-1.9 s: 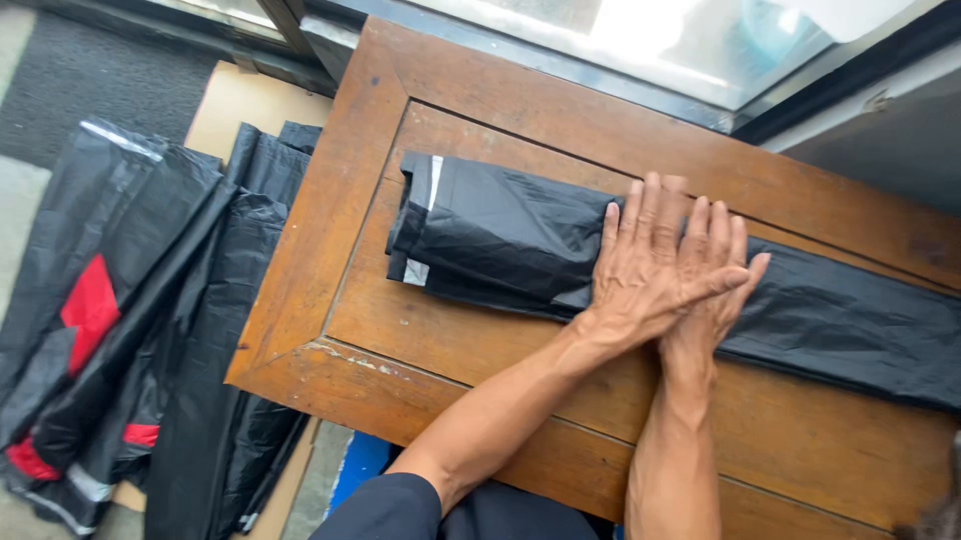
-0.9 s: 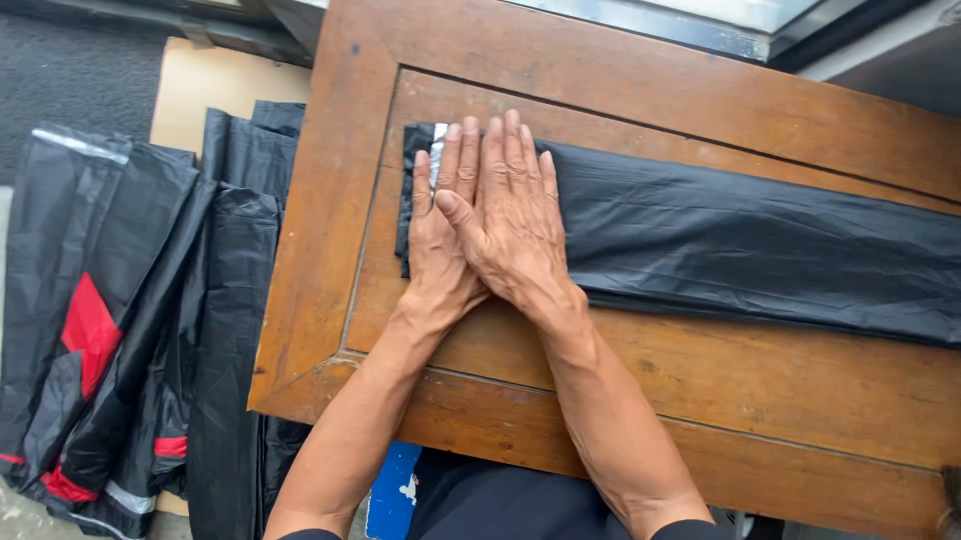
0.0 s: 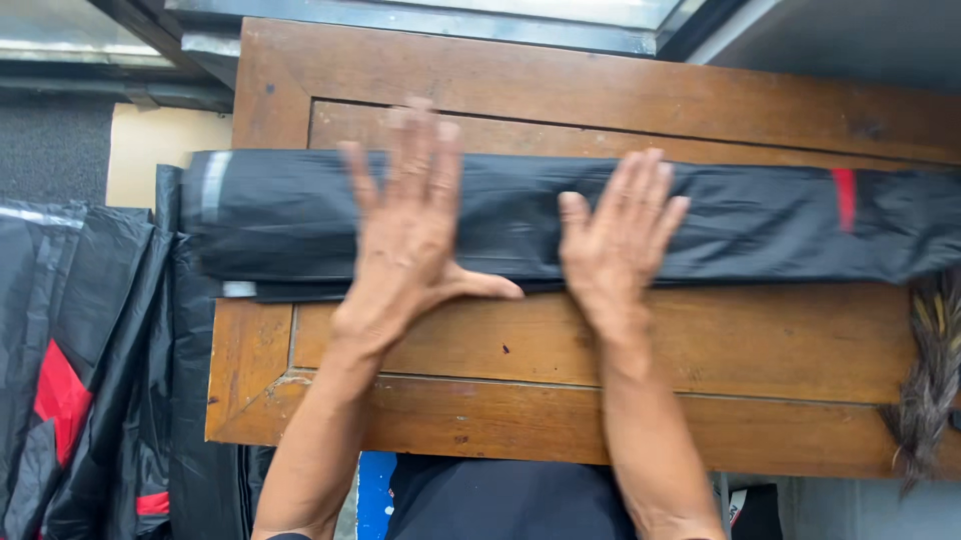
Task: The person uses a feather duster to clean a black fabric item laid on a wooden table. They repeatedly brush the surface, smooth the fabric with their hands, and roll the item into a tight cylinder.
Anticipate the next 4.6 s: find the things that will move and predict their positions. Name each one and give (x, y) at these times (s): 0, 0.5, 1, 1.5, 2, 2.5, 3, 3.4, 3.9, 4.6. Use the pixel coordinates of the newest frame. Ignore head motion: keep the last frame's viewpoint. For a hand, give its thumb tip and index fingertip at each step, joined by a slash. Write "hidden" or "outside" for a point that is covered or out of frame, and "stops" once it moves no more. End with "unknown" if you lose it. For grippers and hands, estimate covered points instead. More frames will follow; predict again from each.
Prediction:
folded black garment with red and silver stripes: (578, 220) (534, 221) (525, 223) (561, 220) (570, 319) (507, 255) (546, 258) (563, 250) (590, 249) (571, 238)
left hand: (533, 301)/(447, 130) (553, 309)/(528, 183) (553, 295)/(561, 247) (426, 243)/(441, 221) (394, 269)/(362, 262) (547, 239)/(573, 178) (668, 315)/(675, 225) (699, 296)/(707, 209) (704, 317)/(713, 208) (718, 312)/(735, 208)
right hand: (567, 197)/(636, 157) (644, 204)/(712, 159) (645, 291)/(638, 254) (725, 252)/(708, 224) (750, 260)/(782, 288) (670, 215)/(717, 220) (709, 273)/(759, 217) (853, 229)/(900, 202) (836, 246)/(875, 210) (833, 247)/(879, 212)

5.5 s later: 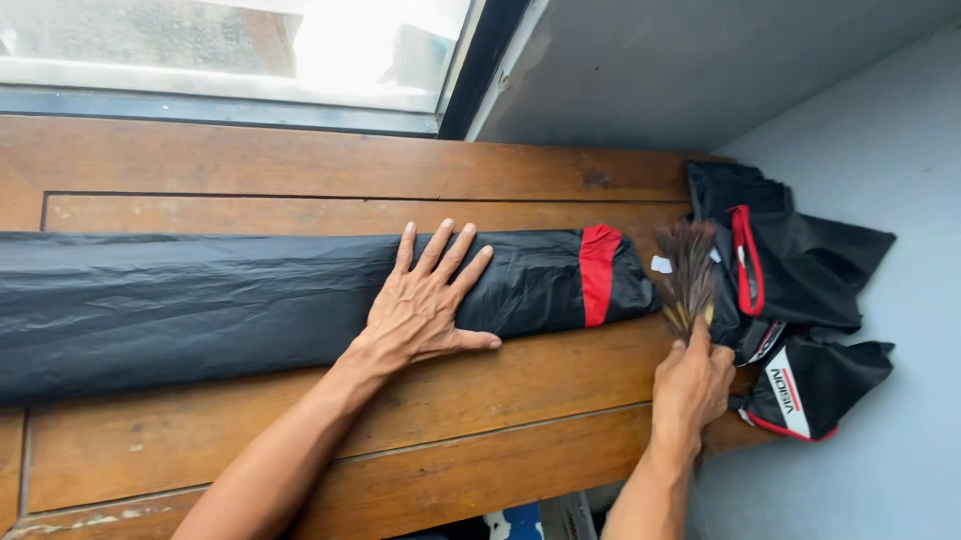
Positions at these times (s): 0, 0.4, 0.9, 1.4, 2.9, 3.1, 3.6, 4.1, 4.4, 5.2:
folded black garment with red and silver stripes: (308, 303) (299, 302) (321, 299) (352, 299) (373, 291) (390, 287) (406, 282) (421, 276) stops
brown feather duster: (689, 322) (504, 322) (552, 309) (594, 299) (593, 299) (514, 310) (556, 297) (602, 291) (459, 313) (550, 289)
left hand: (496, 348)/(489, 251) (500, 345)/(473, 248) (499, 344)/(479, 240) (441, 339)/(418, 234) (454, 327)/(428, 225) (466, 322)/(439, 223) (480, 315)/(452, 217) (436, 329)/(416, 228) (419, 325)/(394, 228) (418, 326)/(392, 226)
right hand: (677, 348)/(697, 320) (515, 348)/(502, 310) (555, 334)/(562, 286) (589, 323)/(593, 281) (599, 320)/(596, 285) (523, 332)/(517, 292) (559, 316)/(554, 280) (605, 311)/(602, 277) (468, 342)/(461, 300) (553, 304)/(550, 272)

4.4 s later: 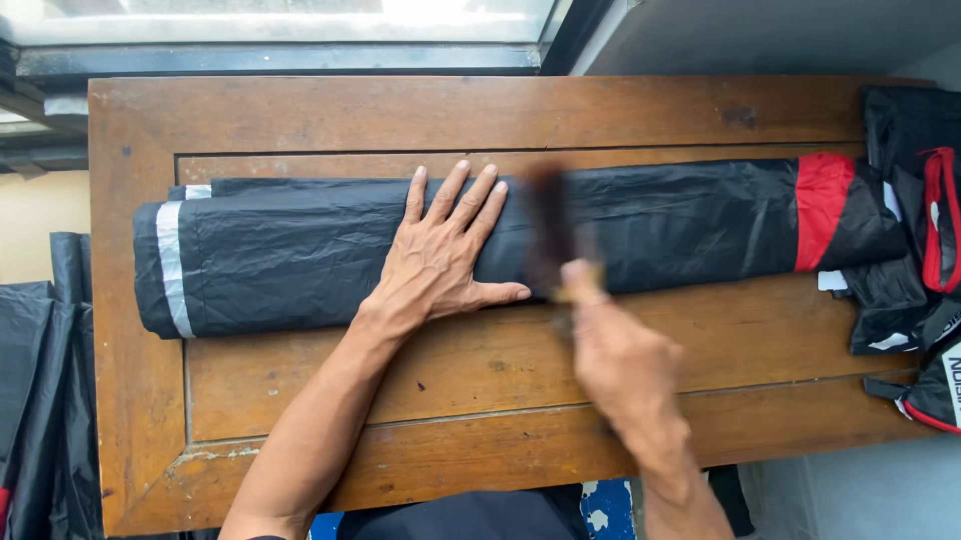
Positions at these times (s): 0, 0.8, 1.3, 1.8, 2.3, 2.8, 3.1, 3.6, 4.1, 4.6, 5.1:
folded black garment with red and silver stripes: (526, 237) (532, 235) (531, 236) (535, 236) (521, 236) (537, 234) (537, 227) (551, 228) (569, 226) (565, 223) (544, 223)
brown feather duster: (574, 280) (677, 254) (616, 259) (548, 282) (821, 281) (809, 305) stops
left hand: (529, 293)/(504, 185) (528, 294)/(501, 182) (532, 294)/(504, 181) (533, 293)/(487, 216) (533, 294)/(505, 182) (504, 250)/(515, 184) (536, 281)/(510, 174) (547, 282)/(512, 171) (531, 269)/(523, 181) (518, 255)/(510, 168) (346, 182)/(344, 132)
right hand: (582, 313)/(576, 266) (681, 271)/(677, 232) (617, 281)/(613, 241) (557, 306)/(544, 264) (806, 302)/(825, 267) (450, 284)/(481, 194) (569, 217)/(613, 150) (614, 197)/(659, 144) (490, 233)/(510, 167) (490, 222)/(518, 157) (462, 223)/(505, 157)

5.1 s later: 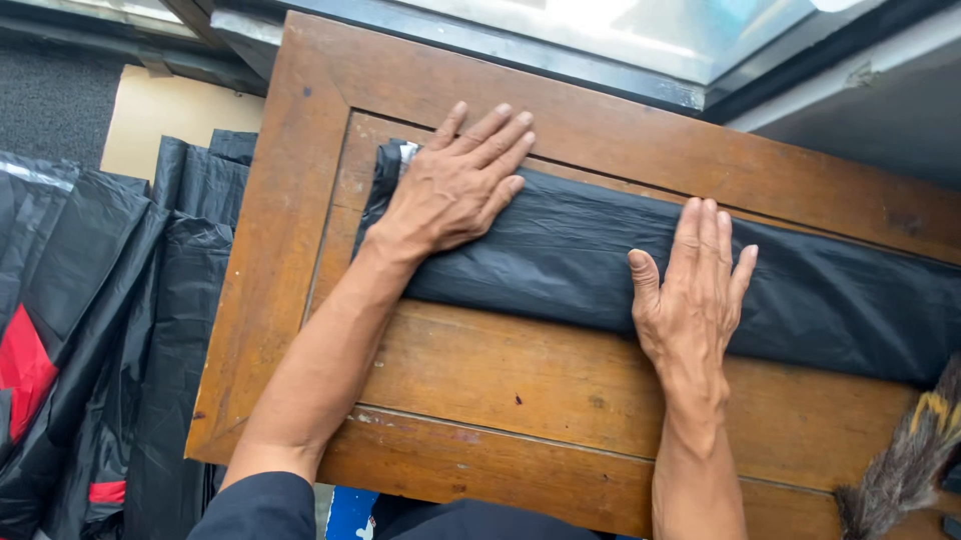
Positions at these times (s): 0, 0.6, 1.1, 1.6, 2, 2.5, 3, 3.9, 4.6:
folded black garment with red and silver stripes: (728, 285) (725, 270) (703, 272) (680, 278) (675, 254) (688, 271) (594, 262) (596, 270) (644, 274)
brown feather duster: (928, 428) (928, 428) (928, 428) (928, 428) (928, 428) (928, 428) (928, 428) (830, 430) (823, 363)
left hand: (522, 181)/(534, 131) (528, 178)/(534, 126) (577, 273)/(562, 181) (494, 213)/(475, 134) (475, 199)/(469, 128) (464, 202)/(455, 127) (627, 292)/(617, 204) (696, 314)/(710, 232) (761, 337)/(767, 255)
right hand: (634, 258)/(694, 203) (658, 239)/(714, 189) (659, 241)/(716, 191) (556, 240)/(614, 182) (486, 240)/(543, 160) (668, 234)/(735, 193) (671, 247)/(728, 199) (846, 469)/(888, 454) (879, 414)/(889, 368)

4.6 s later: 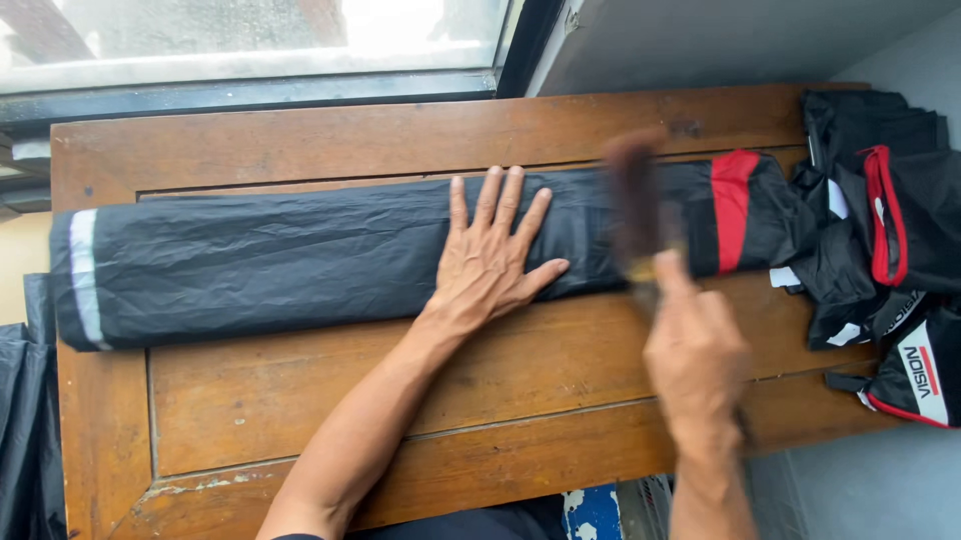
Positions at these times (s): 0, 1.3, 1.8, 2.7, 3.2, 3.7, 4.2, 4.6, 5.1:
folded black garment with red and silver stripes: (451, 247) (477, 237) (491, 237) (482, 233) (463, 237) (463, 231) (486, 231) stops
brown feather duster: (653, 270) (678, 262) (634, 251) (583, 265) (819, 282) (555, 384) (621, 345) stops
left hand: (567, 267)/(548, 193) (562, 255)/(547, 185) (514, 278)/(483, 188) (515, 273)/(486, 183) (511, 276)/(496, 190) (517, 277)/(494, 194) (500, 272)/(488, 191) (521, 277)/(497, 190) (482, 271)/(458, 191)
right hand: (675, 297)/(663, 255) (690, 288)/(681, 249) (653, 281)/(635, 242) (611, 294)/(587, 254) (808, 327)/(816, 280) (558, 394)/(568, 380) (437, 288)/(468, 193) (605, 195)/(653, 134) (521, 256)/(539, 191)

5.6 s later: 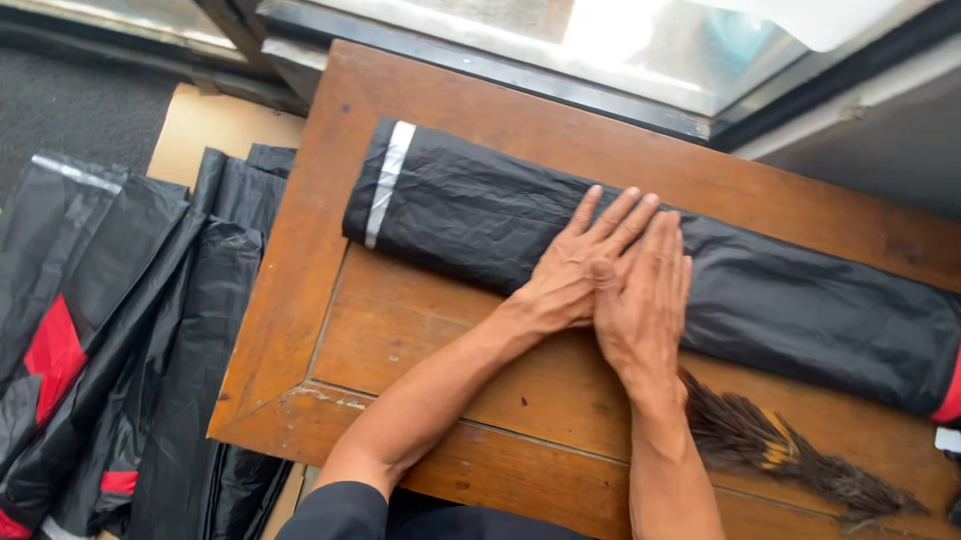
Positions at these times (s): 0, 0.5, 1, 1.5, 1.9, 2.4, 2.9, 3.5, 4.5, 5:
folded black garment with red and silver stripes: (691, 285) (665, 266) (640, 254) (665, 255) (686, 269) (573, 248) (577, 249) (596, 250) (604, 253) (583, 255)
brown feather duster: (773, 445) (773, 445) (773, 445) (773, 445) (773, 445) (773, 445) (773, 445) (773, 445) (773, 445) (875, 468)
left hand: (645, 291)/(665, 223) (455, 160)/(465, 107) (454, 162)/(459, 106) (457, 158)/(465, 105) (453, 154)/(459, 99) (610, 272)/(603, 190) (615, 280)/(605, 195) (621, 281)/(612, 194) (629, 282)/(627, 199) (624, 286)/(619, 203)
right hand: (595, 265)/(660, 218) (589, 248)/(662, 211) (461, 194)/(526, 133) (486, 216)/(539, 151) (678, 234)/(737, 202) (619, 226)/(674, 184) (702, 250)/(774, 201) (789, 286)/(850, 248) outside (848, 481)/(868, 463)

